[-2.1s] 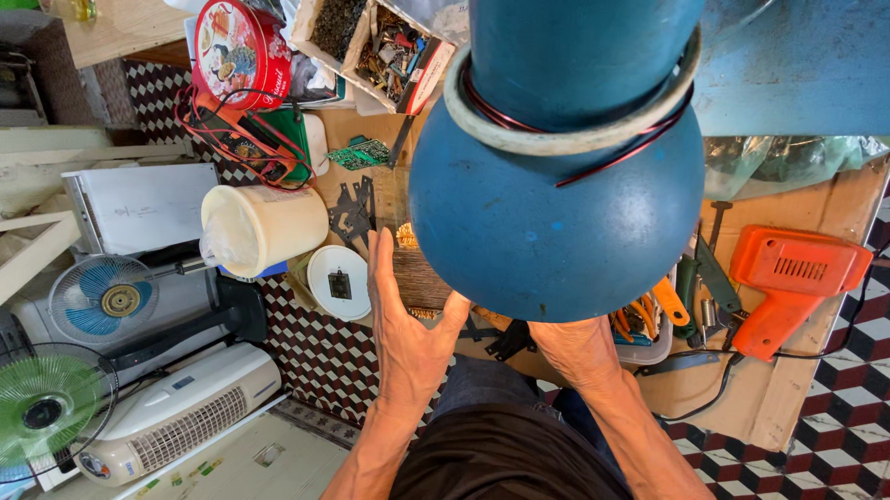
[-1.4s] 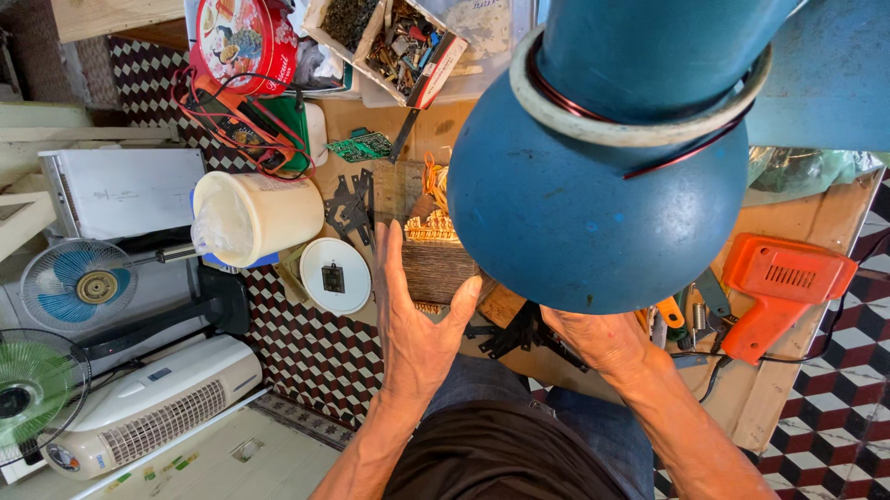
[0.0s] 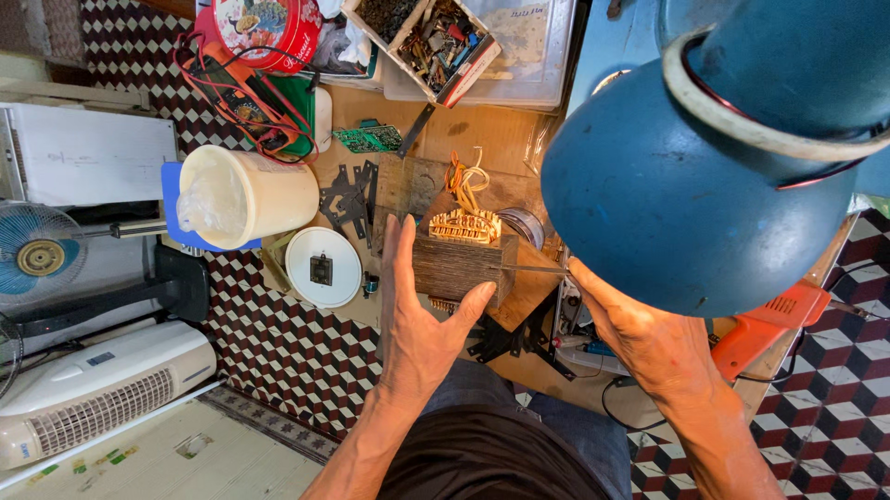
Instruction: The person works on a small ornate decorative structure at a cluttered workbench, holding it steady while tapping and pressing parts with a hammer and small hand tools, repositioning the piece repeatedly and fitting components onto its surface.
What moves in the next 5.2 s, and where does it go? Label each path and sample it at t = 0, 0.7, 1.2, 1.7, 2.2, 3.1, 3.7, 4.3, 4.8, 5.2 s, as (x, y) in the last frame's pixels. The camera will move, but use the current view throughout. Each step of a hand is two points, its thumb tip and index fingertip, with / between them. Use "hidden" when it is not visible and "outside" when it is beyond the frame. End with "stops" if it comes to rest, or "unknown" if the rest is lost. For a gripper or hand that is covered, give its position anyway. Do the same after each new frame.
laminated transformer with orange wires: (456, 264) (462, 266) (462, 268) (449, 259) (452, 271) (449, 275) (459, 282) (452, 304) (436, 315) (446, 315)
thin dark metal lamination strip: (533, 268) (531, 272) (495, 274) (467, 271) (444, 269) (444, 276) hidden hidden hidden (409, 293)
left hand: (486, 290)/(405, 219) (492, 287)/(443, 219) (488, 274)/(484, 258) (375, 279)/(382, 244) (413, 275)/(414, 261) (413, 279)/(413, 265) (446, 280)/(449, 271) (446, 275)/(445, 270) (432, 278)/(431, 268) (431, 274)/(433, 269)
right hand: (580, 283)/(571, 256) (575, 294)/(573, 274) (515, 297)/(515, 280) (422, 283)/(414, 262) (511, 291)/(503, 263) (481, 292)/(500, 271) (471, 297)/(495, 274) (466, 299)/(481, 288) (462, 308)/(473, 312) (593, 294)/(603, 282)

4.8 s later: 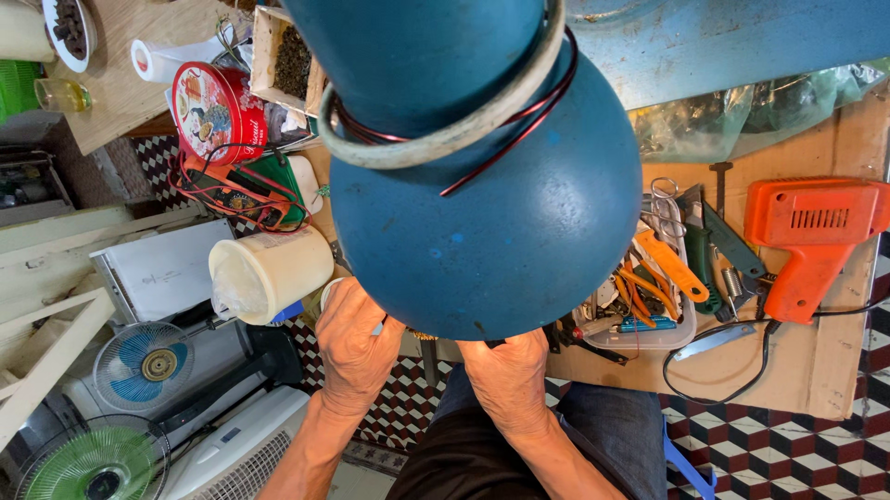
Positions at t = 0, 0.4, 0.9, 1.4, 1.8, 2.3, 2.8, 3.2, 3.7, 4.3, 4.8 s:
laminated transformer with orange wires: (424, 335) (433, 333) (434, 311) hidden hidden hidden hidden hidden hidden (447, 305) (445, 293)
thin dark metal lamination strip: hidden (387, 322) (371, 289) (381, 293) hidden hidden hidden hidden (380, 284) (383, 272) (382, 270)
orange-handled knife: (651, 244) (651, 244) hidden hidden hidden (664, 273) (663, 268) (663, 270) (660, 269) hidden hidden
left hand: (407, 299)/(400, 290) (407, 295)/(403, 290) (391, 268)/(383, 265) (407, 259)/(384, 253) (427, 262)/(371, 249) (429, 262)/(367, 243) (417, 255)/(380, 248) (417, 251)/(383, 246) (403, 252)/(379, 243) (390, 248)/(383, 242) (396, 240)/(387, 238)
right hand: (453, 319)/(464, 320) (585, 264)/(590, 247) (626, 269)/(621, 263) (563, 300)/(559, 291) (553, 296)/(542, 283) (558, 290)/(534, 270) (557, 292)/(544, 279) stops

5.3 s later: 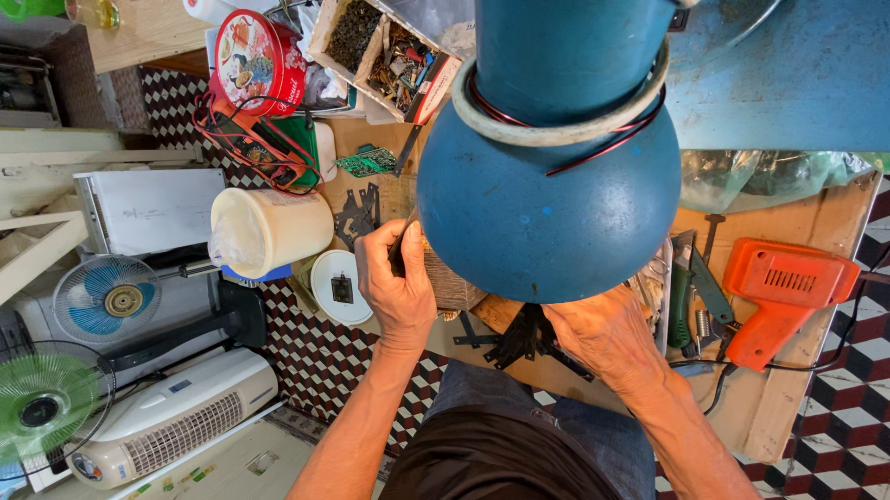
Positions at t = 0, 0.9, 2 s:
thin dark metal lamination strip: (399, 250) (401, 244) (428, 269)
left hand: (415, 229)/(410, 227) (415, 228)/(407, 226) (423, 274)/(415, 265)
right hand: (549, 307)/(539, 292) (544, 306)/(526, 286) (549, 291)/(525, 259)

